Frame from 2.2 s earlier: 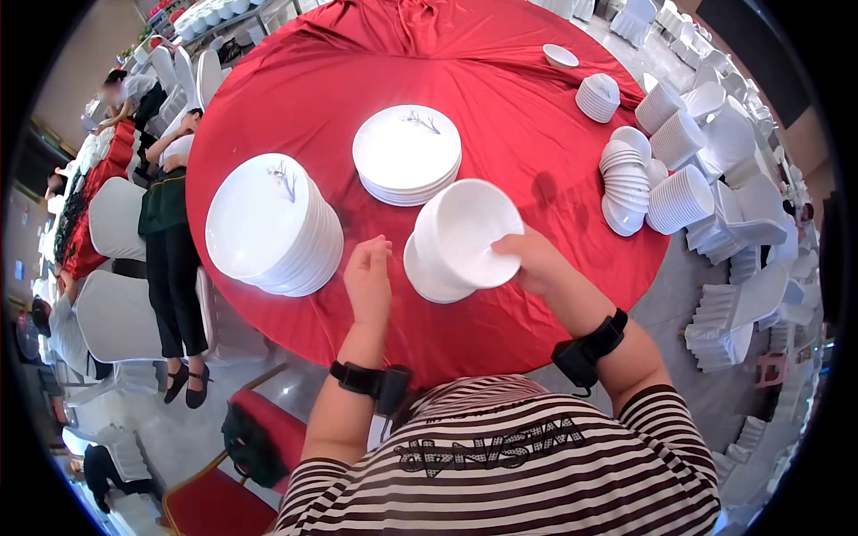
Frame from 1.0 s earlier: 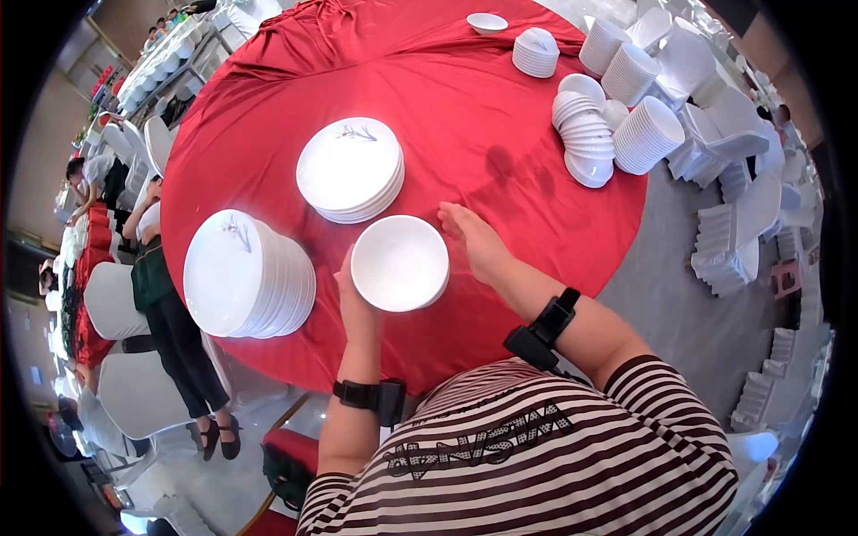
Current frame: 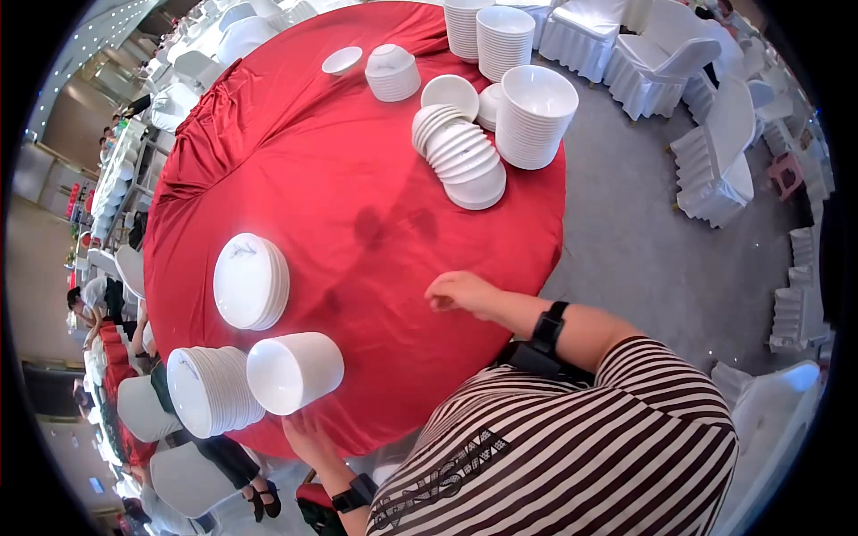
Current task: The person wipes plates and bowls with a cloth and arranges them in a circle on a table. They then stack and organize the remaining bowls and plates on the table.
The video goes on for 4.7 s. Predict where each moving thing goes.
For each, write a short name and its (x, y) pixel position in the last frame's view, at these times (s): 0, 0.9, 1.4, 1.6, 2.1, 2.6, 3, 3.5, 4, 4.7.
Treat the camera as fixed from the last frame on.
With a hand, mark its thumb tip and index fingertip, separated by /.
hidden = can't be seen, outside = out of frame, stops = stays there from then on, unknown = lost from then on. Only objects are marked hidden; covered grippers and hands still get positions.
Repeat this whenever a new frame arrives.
left hand: (287, 420)/(285, 410) (355, 406)/(357, 401) (357, 406)/(356, 396) (366, 399)/(366, 389) (384, 336)/(379, 310) (410, 217)/(392, 193) (453, 131)/(436, 100) (459, 121)/(443, 100) (444, 115)/(424, 92) (456, 197)/(433, 184)
right hand: (432, 289)/(427, 295) (481, 259)/(481, 266) (475, 257)/(473, 262) (474, 258)/(472, 263) (479, 259)/(471, 253) (597, 133)/(591, 131) (552, 110)/(546, 110) (542, 107)/(536, 106) (488, 77)/(478, 64) (453, 102)/(432, 88)

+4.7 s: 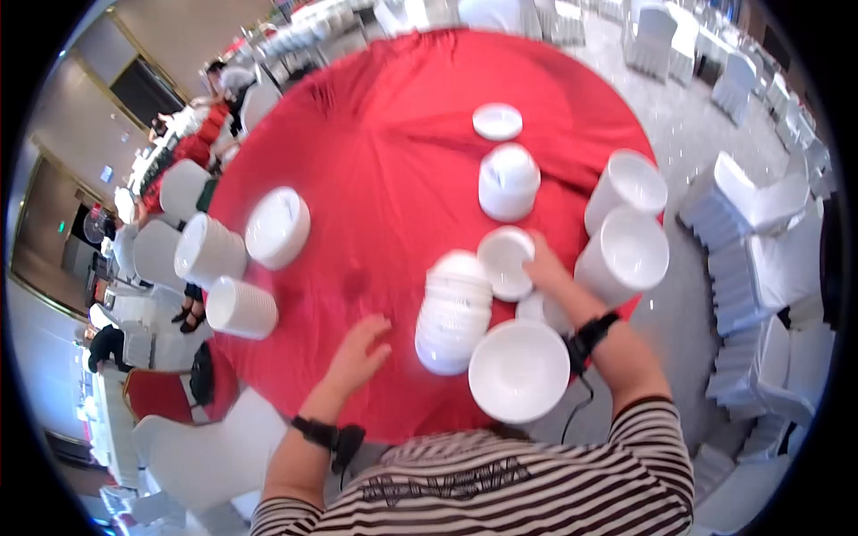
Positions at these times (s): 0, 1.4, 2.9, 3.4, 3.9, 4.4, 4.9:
few nested white bowls: (507, 261) (516, 244) (341, 350) (331, 349) stops
stack of small white bowls: (456, 292) (456, 292) (456, 292) (456, 292) (456, 292) (457, 313) (455, 310)
stack of four white bowls: hidden (487, 291) (486, 279) (494, 270) stops
left hand: (388, 351)/(387, 326) (470, 259)/(452, 221) (336, 366)/(332, 345) (312, 352)/(287, 334) (431, 353)/(444, 305) (435, 362)/(484, 325) (437, 355)/(479, 334)
right hand: (526, 262)/(527, 232) (537, 253)/(530, 226) (496, 282)/(488, 251) (515, 268)/(511, 238) stops

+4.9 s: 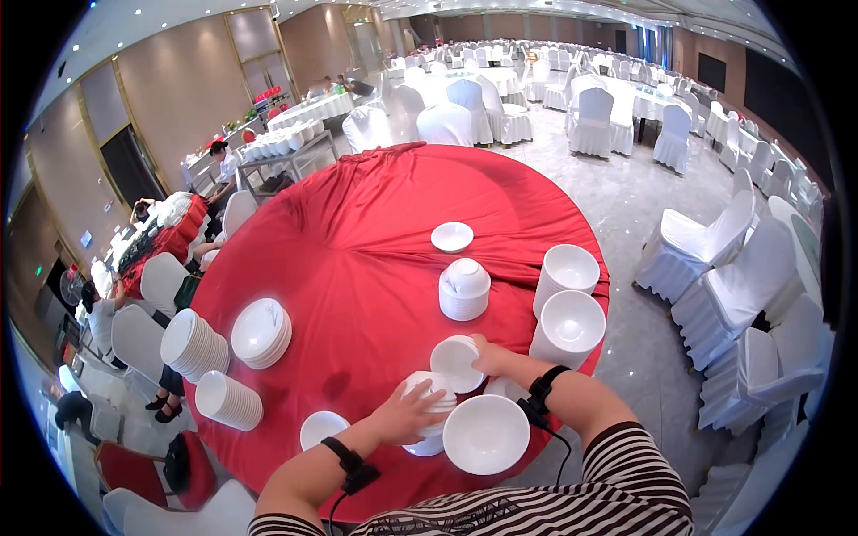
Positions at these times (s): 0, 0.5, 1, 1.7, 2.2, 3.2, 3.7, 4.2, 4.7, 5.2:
stack of small white bowls: (428, 399) (424, 392) (425, 385) (423, 387) (419, 386) (390, 370) (325, 394) (270, 451) (281, 447) (282, 431)
left hand: (416, 437)/(451, 413) (415, 408)/(438, 388) (410, 387)/(424, 367) (409, 384)/(426, 365) (401, 388)/(412, 366) (378, 384)/(371, 367) (328, 412)/(327, 396) (277, 470)/(274, 455) (286, 465)/(287, 454) (281, 444)/(280, 439)

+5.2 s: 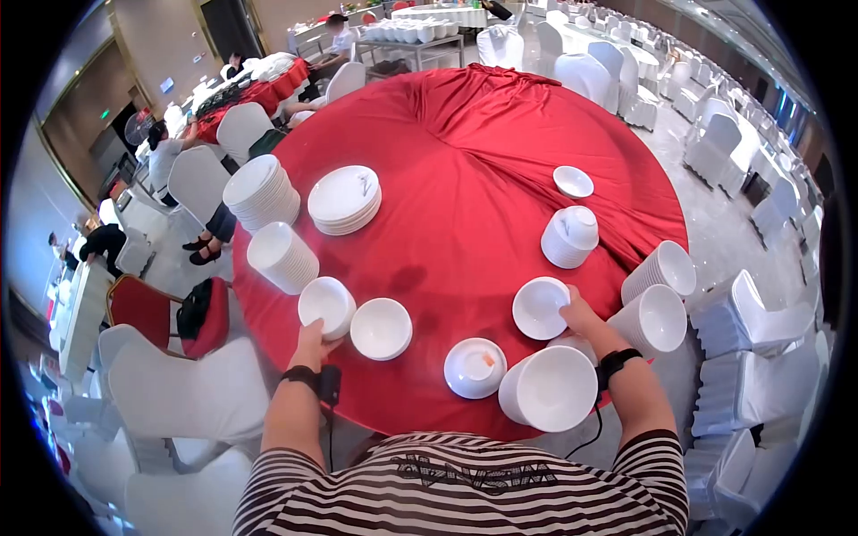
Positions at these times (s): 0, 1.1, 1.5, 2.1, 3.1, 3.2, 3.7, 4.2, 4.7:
stack of small white bowls: (327, 307) (328, 309) (328, 309) (332, 309) (334, 310) (336, 311) (339, 318) (359, 328) (353, 331)
stack of four white bowls: (542, 308) (562, 286) (605, 280) (418, 349) (377, 325) (378, 325) (386, 334) (411, 345) (409, 347)
left hand: (321, 319)/(321, 314) (305, 341)/(298, 340) (306, 334)/(300, 333) (319, 319)/(318, 297) (320, 311)/(325, 297) (321, 313)/(327, 297) (323, 325)/(329, 304) (343, 330)/(348, 313) (321, 304)/(350, 312)
right hand: (562, 310)/(560, 285) (576, 300)/(570, 279) (616, 300)/(610, 277) (430, 372)/(437, 347) (385, 333)/(405, 322) (386, 338)/(403, 323) (393, 347)/(409, 328) (415, 363)/(431, 349) (413, 362)/(429, 347)

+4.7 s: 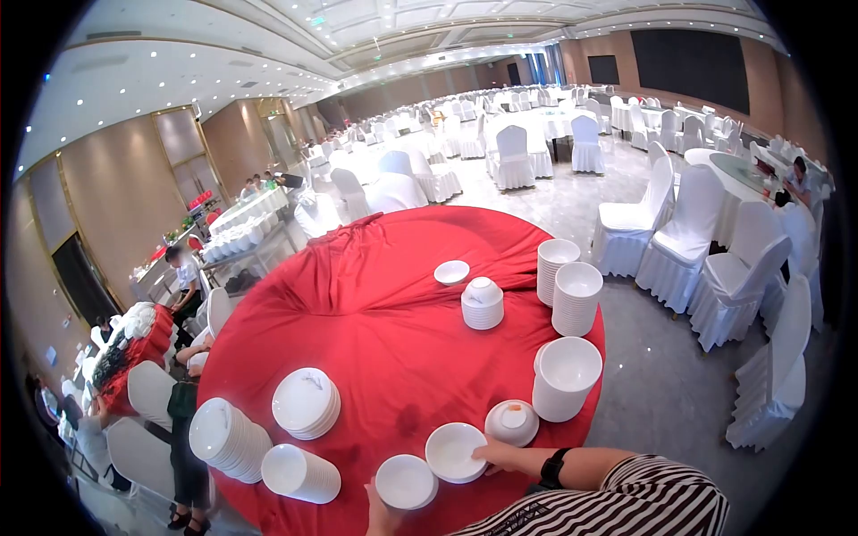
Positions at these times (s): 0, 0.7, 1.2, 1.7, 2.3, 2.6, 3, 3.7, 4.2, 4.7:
left hand: (363, 484)/(388, 474) (375, 485)/(390, 473) (385, 486)/(384, 479) (384, 485)/(385, 479) (384, 487)/(386, 481) (385, 488)/(386, 481) (386, 486)/(386, 480) (388, 473)/(379, 458) (499, 383)/(497, 382) (510, 396)/(503, 395)
right hand: (471, 457)/(467, 443) (472, 456)/(471, 443) (471, 455)/(472, 443) (470, 456)/(471, 438) (508, 427)/(505, 411) (514, 405)/(511, 399) (514, 402)/(511, 399) (553, 465)/(553, 458) (580, 449)/(576, 445) (616, 426)/(613, 423)

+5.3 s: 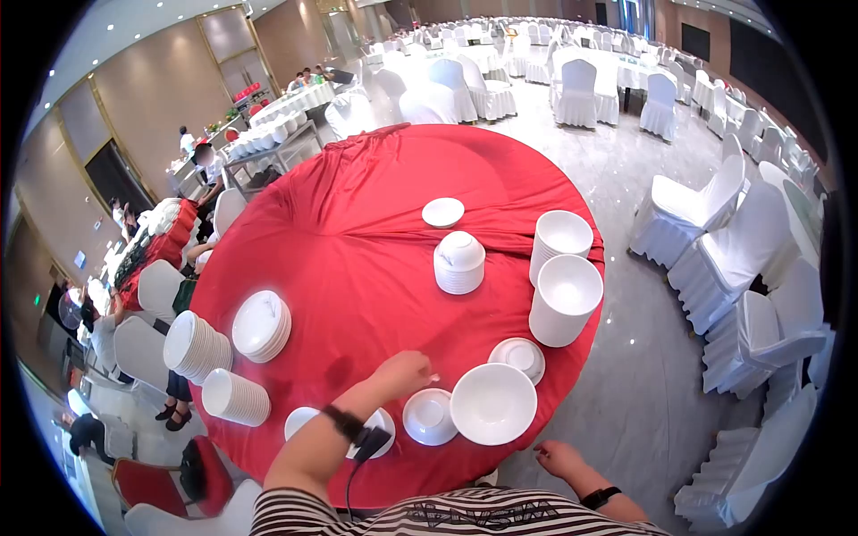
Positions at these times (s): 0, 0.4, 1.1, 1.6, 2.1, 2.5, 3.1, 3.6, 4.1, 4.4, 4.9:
short stack of white patterned bowls: (517, 359) (517, 359) (517, 359) (517, 359) (517, 359) (517, 359) (514, 361) (504, 359) (495, 357) (486, 348) (448, 344)
left hand: (435, 381)/(423, 377) (365, 486)/(362, 481) outside outside outside (412, 492)/(414, 481) (406, 429)/(416, 423) (476, 360)/(470, 355) (483, 367)/(487, 360) (472, 365)/(474, 355) (431, 349)/(438, 340)
right hand: (538, 457)/(538, 450) (520, 461)/(523, 454) (492, 515)/(491, 506) (485, 521)/(497, 517) (549, 434)/(549, 430) (561, 378)/(555, 379) (528, 352)/(537, 350) (521, 359)/(521, 367) (511, 348)/(506, 356) (501, 347)/(490, 343) (476, 364)/(467, 361)

